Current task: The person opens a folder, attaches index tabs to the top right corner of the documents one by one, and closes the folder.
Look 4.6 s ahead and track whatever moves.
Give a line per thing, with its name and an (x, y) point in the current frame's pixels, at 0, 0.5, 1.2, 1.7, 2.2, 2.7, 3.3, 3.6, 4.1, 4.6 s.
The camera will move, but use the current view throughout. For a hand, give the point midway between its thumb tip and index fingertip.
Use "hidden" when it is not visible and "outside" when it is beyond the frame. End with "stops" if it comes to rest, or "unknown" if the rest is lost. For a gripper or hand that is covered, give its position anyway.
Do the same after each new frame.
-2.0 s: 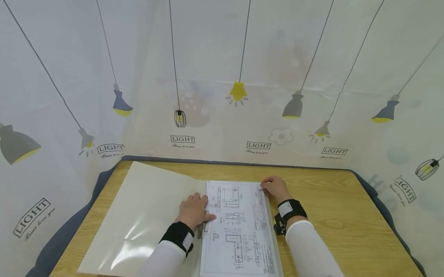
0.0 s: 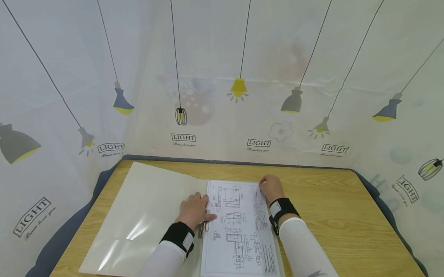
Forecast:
left hand: (213, 207) (213, 207) (213, 207) (213, 207) (212, 207) (213, 206) (238, 197) (248, 198) (262, 196) (263, 196)
right hand: (260, 182) (260, 182) (263, 181) (266, 185) (268, 188) stops

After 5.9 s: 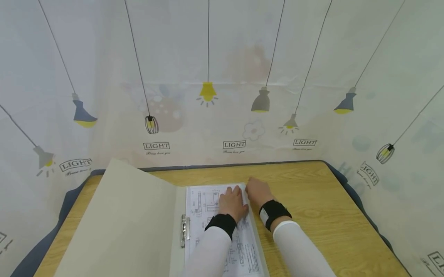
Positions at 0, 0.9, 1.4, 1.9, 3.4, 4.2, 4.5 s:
left hand: (243, 195) (231, 196) (231, 196) (229, 195) (190, 214) stops

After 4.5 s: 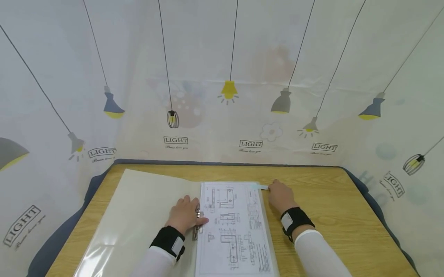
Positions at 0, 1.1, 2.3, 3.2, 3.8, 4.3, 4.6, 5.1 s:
left hand: (204, 210) (204, 209) (229, 225) (242, 257) (238, 253) (239, 260) (239, 262) (241, 265)
right hand: (269, 188) (267, 215) stops

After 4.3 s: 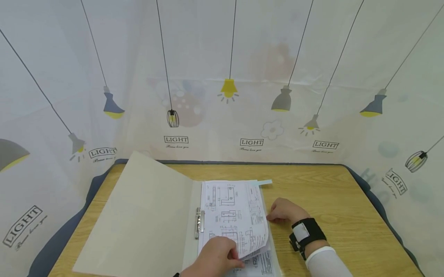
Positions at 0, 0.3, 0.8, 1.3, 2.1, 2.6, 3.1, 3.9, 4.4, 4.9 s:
technical drawing sheets: (233, 220) (233, 221) (234, 223) (234, 224) (225, 206) (181, 219) (174, 225) stops
light blue index tab: (262, 182) (262, 184) (261, 186) (261, 185) (254, 160) (175, 150) (150, 171) (149, 179) (149, 177) (148, 175)
left hand: (240, 259) (241, 260) (242, 263) (242, 263) (212, 225) (163, 231) (153, 243) (150, 251) unknown

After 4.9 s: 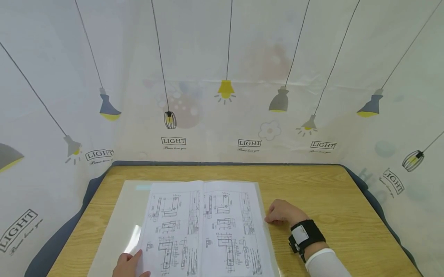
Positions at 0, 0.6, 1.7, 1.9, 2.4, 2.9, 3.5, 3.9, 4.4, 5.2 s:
left hand: (149, 257) (151, 256) (227, 236) (233, 228) (222, 219) (209, 218) stops
right hand: (267, 216) (266, 216) (267, 217) (267, 217) (267, 216) (266, 216) (267, 217) (267, 217) (258, 219) outside

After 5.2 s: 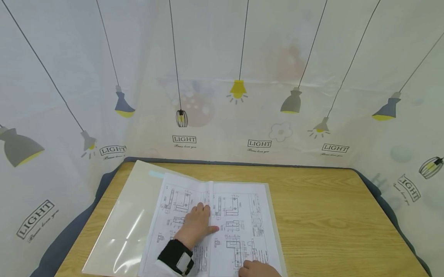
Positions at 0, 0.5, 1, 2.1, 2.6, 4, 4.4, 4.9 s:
pad of light blue index tabs: hidden hidden hidden (248, 242) (245, 247) (239, 247) stops
left hand: (215, 217) (215, 217) (215, 217) (229, 226) (238, 242) stops

